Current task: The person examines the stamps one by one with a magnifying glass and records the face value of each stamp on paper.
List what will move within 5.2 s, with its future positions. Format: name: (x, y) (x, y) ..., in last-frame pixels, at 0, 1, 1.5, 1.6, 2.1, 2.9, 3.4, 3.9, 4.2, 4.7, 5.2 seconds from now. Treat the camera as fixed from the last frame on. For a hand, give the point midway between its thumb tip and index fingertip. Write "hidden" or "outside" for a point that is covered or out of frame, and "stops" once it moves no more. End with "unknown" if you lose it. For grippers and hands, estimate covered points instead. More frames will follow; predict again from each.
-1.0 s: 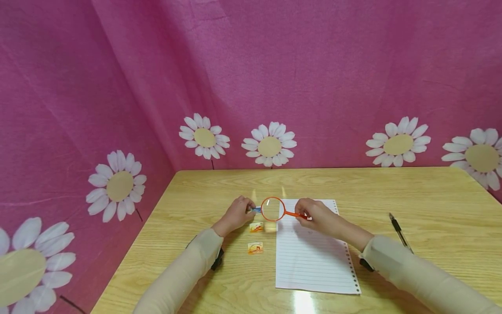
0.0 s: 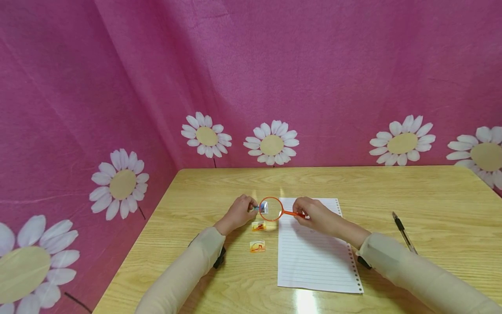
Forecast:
orange magnifying glass: (282, 212) (282, 212) (286, 211) (287, 211) (293, 211) (303, 211) (309, 213) (314, 212) (319, 212) (326, 213) (332, 214)
right hand: (297, 213) (297, 213) (301, 212) (302, 212) (307, 212) (317, 212) (323, 214) (329, 214) (335, 214) (341, 216) (346, 217)

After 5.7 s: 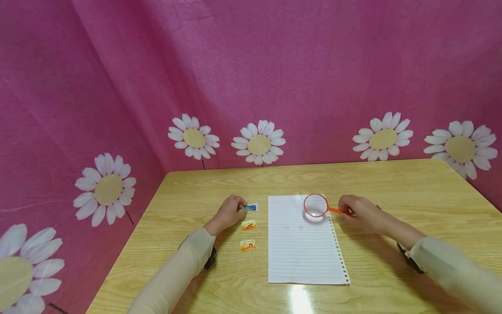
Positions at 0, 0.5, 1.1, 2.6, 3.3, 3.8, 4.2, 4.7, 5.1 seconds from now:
orange magnifying glass: (326, 208) (339, 209) (350, 209) (361, 214) (357, 221) stops
left hand: (250, 207) (250, 207) (250, 207) (250, 207) (250, 207) (250, 207) (252, 206) (261, 217) (269, 233)
right hand: (340, 211) (351, 212) (363, 213) (372, 220) (363, 231) (361, 232) (363, 227) (370, 218) (375, 215)

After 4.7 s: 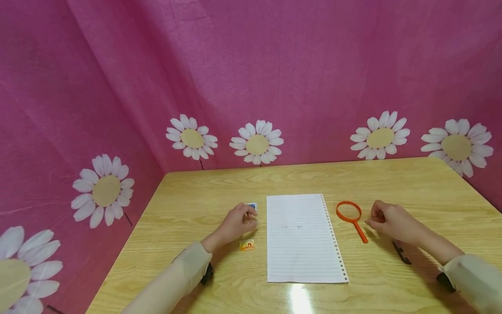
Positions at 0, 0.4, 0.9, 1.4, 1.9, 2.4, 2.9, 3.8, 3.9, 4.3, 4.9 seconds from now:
black ballpoint pen: (398, 248) (398, 248) (398, 248) (390, 234) (393, 236) (392, 235) (392, 238) (410, 213) (407, 219) (397, 217) (372, 212)
left hand: (260, 217) (268, 232) (278, 260) (279, 267) stops
right hand: (368, 217) (373, 213) (375, 212) (377, 211) (374, 206) (380, 210) (384, 216) (382, 210) (379, 211) (374, 212) (355, 213)

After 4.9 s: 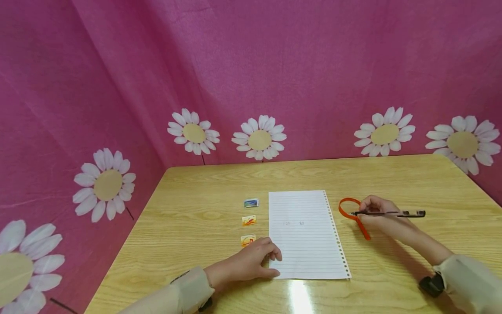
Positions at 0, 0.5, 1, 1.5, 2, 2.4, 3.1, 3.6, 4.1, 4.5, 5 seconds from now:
black ballpoint pen: (388, 214) (371, 212) (356, 211) (347, 212) stops
right hand: (358, 211) (343, 211) (333, 212) (326, 216) stops

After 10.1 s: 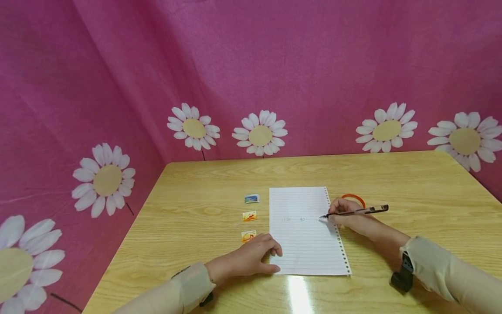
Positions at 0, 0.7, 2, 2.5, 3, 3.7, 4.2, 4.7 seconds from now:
black ballpoint pen: (355, 212) (356, 212) (377, 209) (392, 208) (407, 208) (419, 209) (424, 206) (426, 206)
right hand: (330, 213) (329, 212) (346, 208) (359, 206) (369, 206) (381, 204) (385, 197) (387, 197)

